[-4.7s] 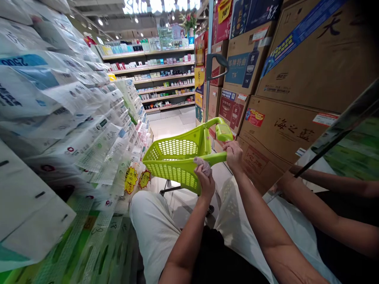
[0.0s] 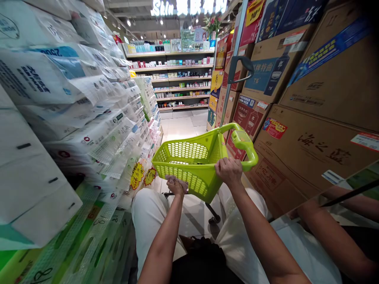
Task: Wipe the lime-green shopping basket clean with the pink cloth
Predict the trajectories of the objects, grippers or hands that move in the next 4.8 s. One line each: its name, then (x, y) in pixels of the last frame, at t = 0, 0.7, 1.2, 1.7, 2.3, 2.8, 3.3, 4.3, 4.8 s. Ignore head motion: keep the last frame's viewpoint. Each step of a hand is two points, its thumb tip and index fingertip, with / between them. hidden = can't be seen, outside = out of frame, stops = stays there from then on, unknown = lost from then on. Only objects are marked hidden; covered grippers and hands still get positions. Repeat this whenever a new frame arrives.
lime-green shopping cart: (197, 161) (202, 161) (201, 162) (201, 162) (208, 163) (211, 161) (210, 162) stops
pink cloth: (174, 178) (169, 174) (155, 166) (190, 164) (177, 168) (173, 171) (168, 179) (172, 182) (180, 180)
right hand: (219, 161)/(221, 166) (229, 161)/(231, 168) (228, 162)/(230, 168) (229, 164)/(229, 166) (239, 160)/(239, 165) (217, 164)/(219, 167) (213, 167)/(215, 169) (211, 170)/(213, 172) (218, 168)/(219, 170)

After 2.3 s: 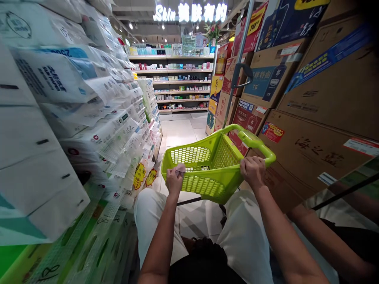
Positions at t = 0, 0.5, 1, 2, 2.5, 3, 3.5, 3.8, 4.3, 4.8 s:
pink cloth: (179, 169) (175, 171) (170, 180) (174, 183) (182, 181) (185, 179) (183, 184) (178, 191) (179, 192) (187, 188)
left hand: (182, 173)/(181, 169) (174, 179)/(170, 171) (169, 179)/(160, 179) (174, 181)/(164, 178) (183, 181)/(178, 177) (186, 181)/(182, 177) (185, 188)/(182, 181) (181, 190)/(176, 186) (177, 189)/(172, 186) (186, 185)/(184, 185)
right hand: (240, 162)/(240, 167) (219, 166)/(220, 169) (215, 168)/(216, 171) (213, 171)/(214, 173) (220, 169)/(220, 171) (224, 170)/(222, 171) (222, 170)/(222, 172) (224, 170)/(224, 173) stops

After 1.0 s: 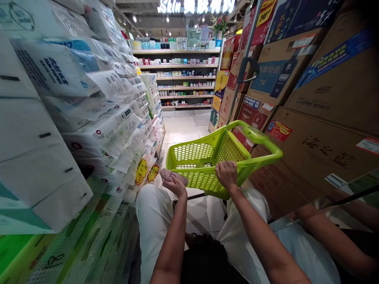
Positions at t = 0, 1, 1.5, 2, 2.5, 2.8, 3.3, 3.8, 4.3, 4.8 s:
pink cloth: (172, 176) (175, 179) (184, 178) (187, 176) (184, 180) (180, 187) (181, 188) (189, 184) (199, 180) (188, 185)
left hand: (171, 175)/(162, 175) (176, 178)/(166, 174) (185, 178)/(180, 173) (187, 178)/(184, 173) (186, 184)/(184, 178) (182, 186)/(178, 182) (178, 186)/(173, 182) (187, 181)/(185, 181) (200, 183)/(199, 179) (188, 182)/(187, 180)
right hand: (217, 165)/(218, 168) (215, 168)/(216, 170) (222, 167)/(222, 168) (226, 168)/(225, 169) (224, 168)/(224, 170) (226, 168)/(226, 171) (230, 166)/(229, 170) (228, 166)/(228, 170) stops

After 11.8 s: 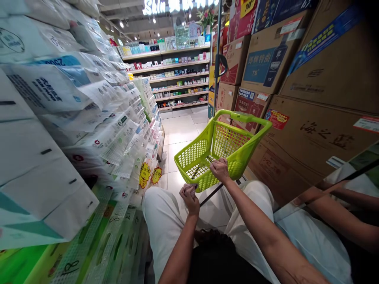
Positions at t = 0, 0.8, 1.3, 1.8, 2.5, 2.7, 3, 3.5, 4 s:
pink cloth: (191, 189) (188, 178) (188, 170) (188, 172) (184, 183) (181, 176) (183, 181) (189, 185) (193, 188)
left hand: (192, 193)/(194, 188) (194, 179)/(192, 177) (189, 176)/(191, 170) (192, 175)/(191, 172) (187, 180)/(184, 178) (184, 176)/(181, 175) (187, 178)/(184, 178) (190, 180)/(186, 179) (193, 182)/(189, 182)
right hand: (211, 163)/(212, 170) (215, 168)/(220, 177) (218, 169)/(224, 178) (218, 169)/(223, 177) (221, 171)/(227, 179) (221, 171)/(226, 179) (221, 171)/(226, 179) (219, 170)/(225, 178) (218, 170)/(223, 179)

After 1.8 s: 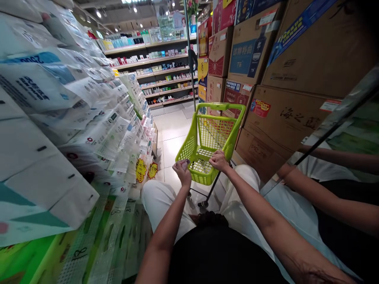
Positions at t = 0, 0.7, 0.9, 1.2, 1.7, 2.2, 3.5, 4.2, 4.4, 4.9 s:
pink cloth: (182, 164) (180, 175) (175, 169) (179, 173) (184, 176) (188, 178) (198, 184) (189, 170) (192, 169) (184, 165)
left hand: (186, 166)/(185, 163) (182, 172)/(179, 171) (178, 168)/(175, 168) (181, 170)/(179, 170) (184, 171)/(181, 171) (187, 172)/(184, 173) (201, 180)/(197, 179) (192, 173)/(191, 169) (192, 174)/(193, 168) (186, 167)/(185, 163)
right hand: (210, 159)/(215, 166) (212, 160)/(218, 167) (212, 160)/(217, 167) (212, 160)/(217, 167) (211, 159)/(216, 166) (210, 160)/(214, 167) (211, 159)/(214, 167) (213, 162)/(217, 167) (214, 162)/(218, 167) (202, 169)/(204, 174)

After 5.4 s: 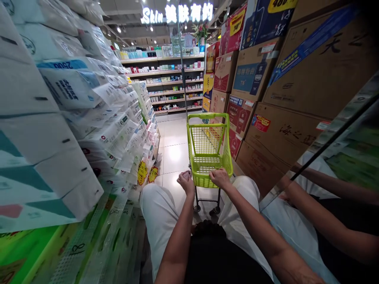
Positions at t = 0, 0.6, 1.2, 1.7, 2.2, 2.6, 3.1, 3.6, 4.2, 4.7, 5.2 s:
lime-green shopping cart: (209, 152) (203, 151) (204, 152) (208, 150) (204, 147) (203, 147) (201, 148) (198, 147) (195, 150) stops
pink cloth: (187, 175) (195, 190) (194, 182) (193, 175) (191, 167) (192, 159) (196, 168) (182, 152) (192, 168) stops
left hand: (189, 177)/(186, 174) (197, 184)/(194, 184) unknown

